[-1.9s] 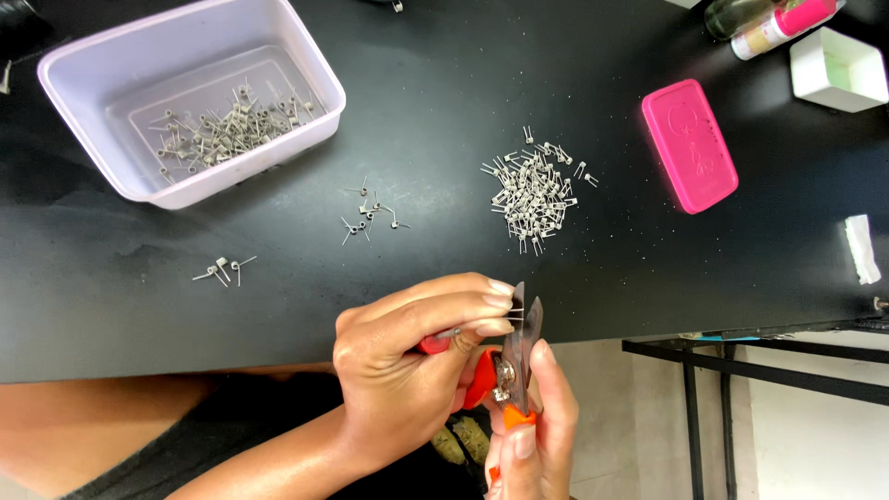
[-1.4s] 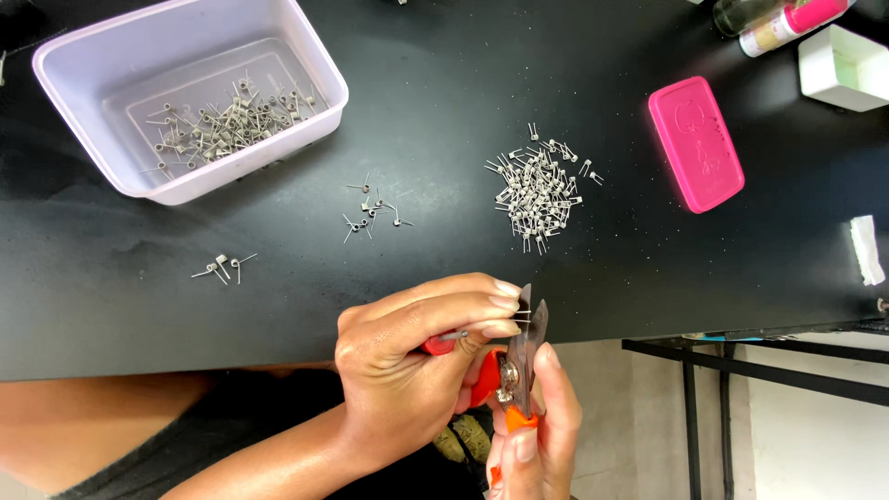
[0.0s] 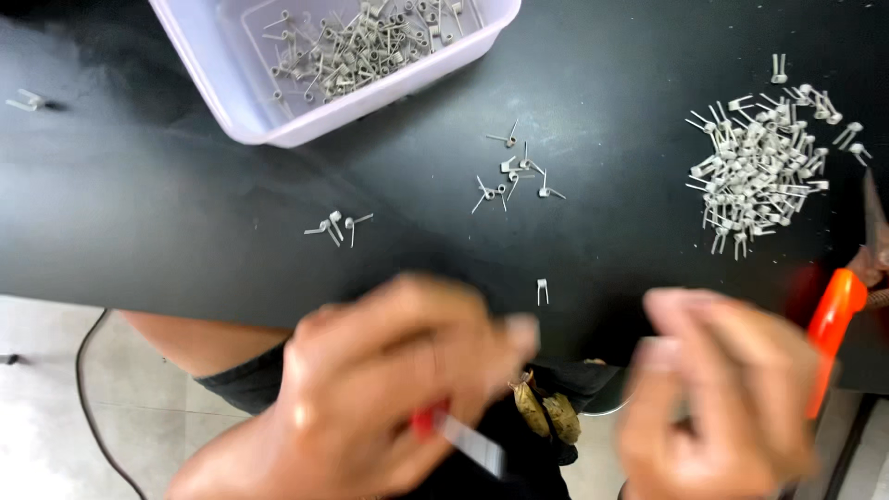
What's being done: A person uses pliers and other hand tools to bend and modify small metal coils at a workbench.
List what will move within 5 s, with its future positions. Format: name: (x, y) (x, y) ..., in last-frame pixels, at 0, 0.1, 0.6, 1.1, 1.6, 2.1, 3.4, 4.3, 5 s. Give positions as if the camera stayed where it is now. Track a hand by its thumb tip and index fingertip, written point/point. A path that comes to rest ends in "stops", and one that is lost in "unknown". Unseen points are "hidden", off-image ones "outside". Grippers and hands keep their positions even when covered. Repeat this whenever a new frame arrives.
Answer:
red and black handled metal rod tool: (438, 424) (432, 466) hidden hidden hidden hidden hidden hidden (462, 313)
small metal coil with parallel legs: (542, 289) (542, 289) (542, 289) (547, 293) (674, 358) (688, 436) (605, 264) (660, 191) hidden
left hand: (493, 369)/(527, 349) (499, 471)/(534, 431) (493, 445)/(492, 450) (478, 467)/(478, 467) (504, 370)/(506, 369) (511, 357)/(515, 352) (479, 330)/(480, 320) (466, 312)/(469, 305) (471, 311)/(471, 304)
right hand: (677, 331)/(663, 297) (596, 313)/(580, 283) (578, 333)/(556, 315) (564, 293)/(558, 266) (701, 370)/(691, 357) (696, 457)/(712, 461) (661, 255)/(592, 239) (864, 236)/(829, 218) (663, 193)/(648, 176)

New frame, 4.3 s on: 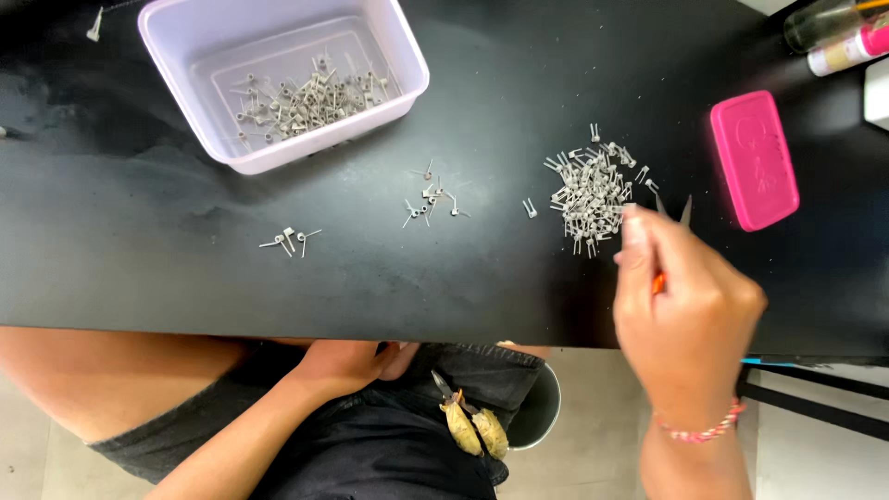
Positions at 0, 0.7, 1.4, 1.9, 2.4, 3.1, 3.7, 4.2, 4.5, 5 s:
red and black handled metal rod tool: hidden (390, 343) (391, 338) (389, 340) (385, 339) (404, 386) (403, 454) (414, 438) (429, 454) (418, 433)
small metal wire coil: hidden hidden hidden (473, 261) (473, 261) (481, 293) (475, 471) (492, 447) (502, 460) (481, 451)
small metal wire coil: (454, 211) (454, 211) (467, 241) (476, 262) (493, 277) stops
small metal wire coil: (431, 200) (431, 200) (454, 223) (466, 266) (478, 287) stops
left hand: (393, 342)/(396, 335) (398, 339)/(397, 334) (400, 343)/(400, 325) (396, 345)/(411, 326) (393, 344)/(406, 332) (430, 391)/(436, 375) (454, 459)/(468, 440) (463, 449)/(460, 391) (458, 459)/(464, 447) (475, 433)/(460, 412)
right hand: (641, 224)/(625, 217) (527, 202)/(516, 191) (495, 231)/(454, 212) (518, 285)/(475, 266) (540, 276)/(490, 245) (488, 273)/(493, 288) (499, 433)/(489, 434) (508, 418)/(500, 411) (517, 429)/(507, 423) (510, 428)/(478, 419)

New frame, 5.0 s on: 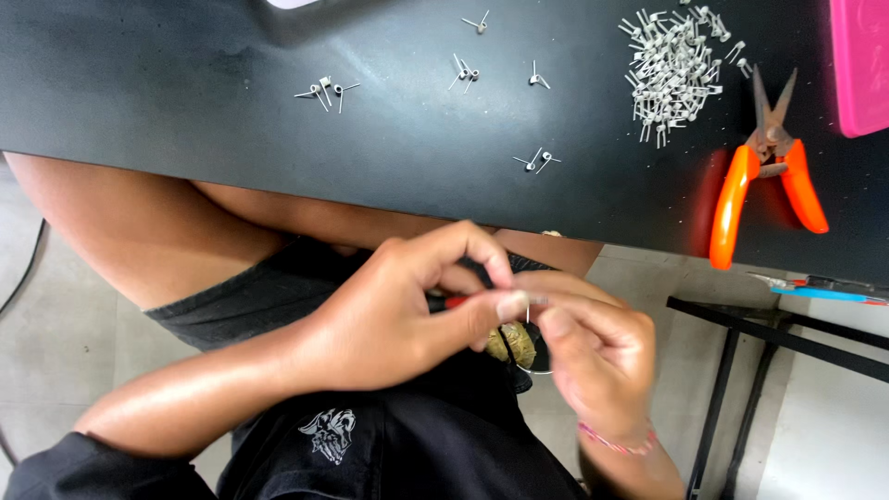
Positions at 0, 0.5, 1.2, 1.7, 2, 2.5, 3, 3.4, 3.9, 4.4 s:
red and black handled metal rod tool: (456, 303) (473, 261) (440, 259) (439, 257) (442, 257) (419, 267) (443, 267) (448, 263) stops
pliers with yellowish wrapped handles: (508, 342) (487, 329) (544, 301) (529, 286) (527, 295) (499, 316) (514, 302) (516, 300) (515, 295) (512, 294)
small metal wire coil: (528, 304) (520, 244) (501, 229) (493, 222) (487, 226) (469, 240) (478, 238) stops
left hand: (516, 306)/(501, 287) (506, 249)/(503, 253) (493, 242)/(497, 244) (489, 243)/(495, 239) (486, 249)/(488, 201) (459, 257)/(471, 242) (470, 259)/(500, 245) (472, 253)/(501, 245) (476, 258)/(498, 256) (472, 255)/(494, 253)
right hand: (550, 314)/(514, 309) (473, 347)/(485, 305) (564, 324)/(581, 312) (545, 324)/(570, 325) (537, 330)/(566, 331) (536, 340)/(549, 331) (544, 331)/(566, 325) (539, 337)/(565, 326) stops

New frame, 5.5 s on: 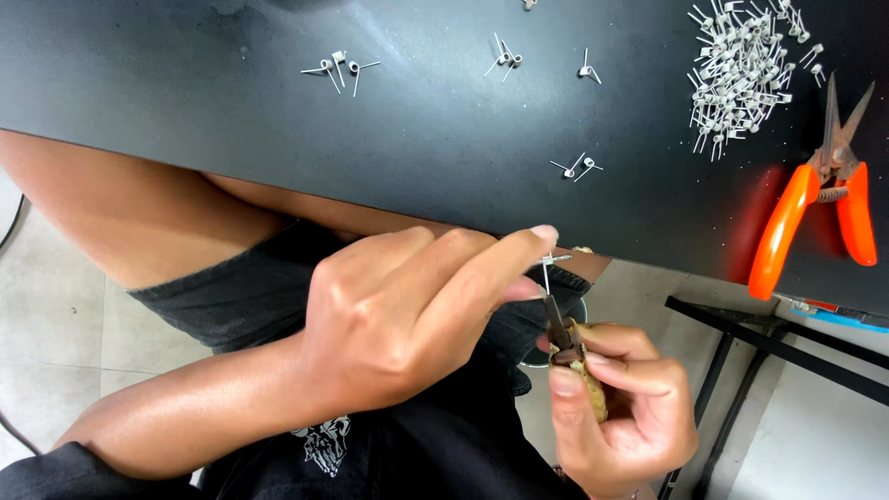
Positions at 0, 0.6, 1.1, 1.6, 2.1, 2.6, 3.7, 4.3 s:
red and black handled metal rod tool: (493, 267) (486, 268) (483, 307) (490, 290) (515, 292) (499, 294) (521, 284) (497, 280)
pliers with yellowish wrapped handles: (569, 358) (572, 359) (578, 359) (581, 359) (587, 350) (585, 338) (590, 350) (591, 348)
small metal wire coil: (546, 261) (538, 263) (547, 297) (551, 285) (564, 287) (554, 270) (573, 279) (568, 273)
left hand: (544, 267)/(538, 234) (525, 257)/(534, 250) (516, 287)/(559, 298) (536, 313)/(553, 266) (551, 307)/(552, 286) (525, 268)/(566, 281) (557, 300)/(565, 268) (553, 278)/(564, 244)
right hand: (558, 373)/(596, 375) (557, 372)/(596, 379) (572, 373)/(606, 369) (573, 378)/(609, 371) (585, 370)/(619, 363) (579, 351)/(611, 351) (586, 366)/(621, 362) (581, 365)/(616, 362)

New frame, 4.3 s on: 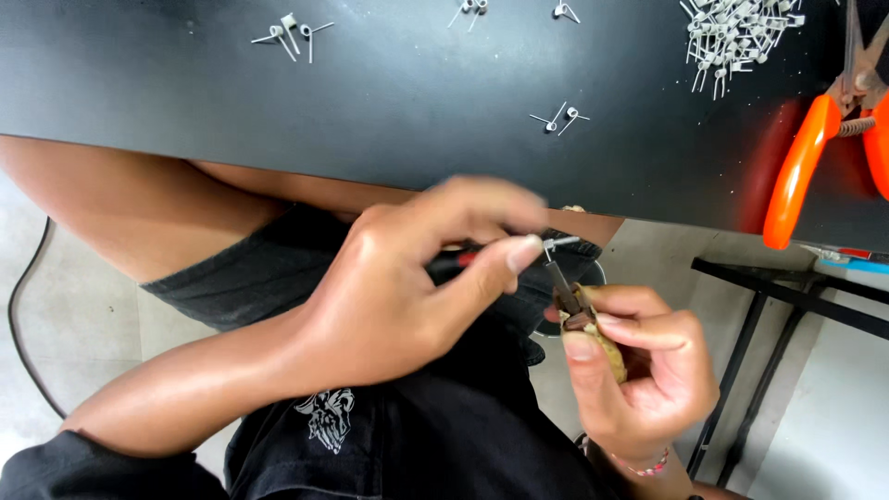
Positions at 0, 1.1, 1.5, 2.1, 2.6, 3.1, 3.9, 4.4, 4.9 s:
red and black handled metal rod tool: (468, 258) (468, 257) (490, 272) (534, 341) (528, 313) (511, 334) (460, 337) (453, 266) (467, 253)
pliers with yellowish wrapped handles: (582, 322) (578, 337) (578, 356) (589, 361) (520, 357) (551, 356) (585, 351) (563, 347) (552, 343)
small metal wire coil: (549, 246) (547, 257) (550, 277) (555, 397) (480, 350) (490, 342) (531, 376) (545, 264) (560, 264)
left hand: (525, 252)/(538, 215) (528, 251)/(527, 245) (519, 265)/(526, 272) (534, 384)/(535, 367) (536, 333)/(523, 336) (504, 319)/(505, 332) (523, 356)/(514, 364) (526, 273)/(513, 293) (525, 309)/(517, 307)
right hand: (572, 340)/(610, 334) (574, 356)/(613, 350) (585, 368)/(614, 364) (601, 391)/(626, 363) (539, 376)/(516, 314) (532, 393)/(566, 358) (596, 365)/(607, 362) (579, 373)/(601, 365) (560, 361)/(597, 353)

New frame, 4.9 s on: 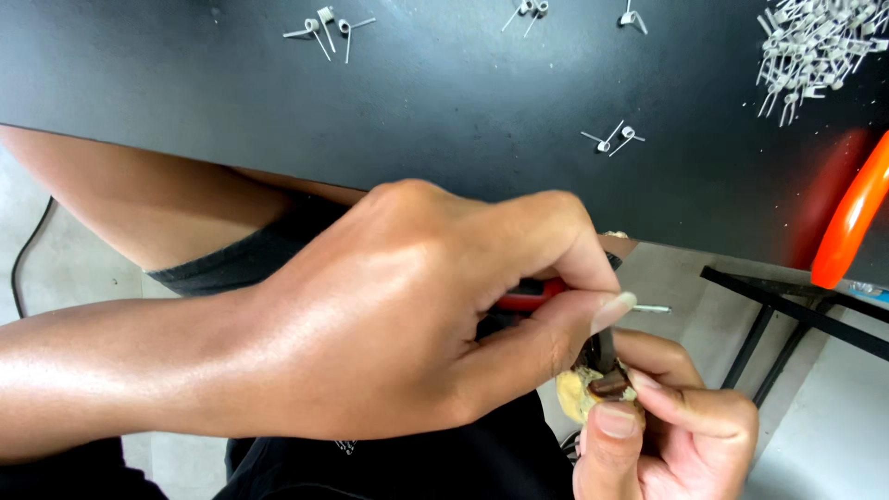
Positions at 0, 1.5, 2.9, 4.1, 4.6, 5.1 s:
red and black handled metal rod tool: (531, 294) (492, 360) (526, 392) (517, 373) (505, 364) (517, 353)
pliers with yellowish wrapped handles: (600, 382) (620, 397) (711, 488) (669, 455) (656, 440) hidden
small metal wire coil: (625, 306) (603, 390) outside (584, 449) (558, 442) (623, 361)
left hand: (600, 370)/(586, 362) (538, 433)/(582, 394) (592, 495)/(602, 478) (566, 444)/(593, 436) (559, 432)/(585, 429) (605, 340)/(617, 353)
right hand: (611, 407)/(649, 397) (639, 418)/(653, 399) (621, 459)/(670, 449) (603, 453)/(628, 417) (562, 427)/(614, 410) (502, 321)/(529, 265)

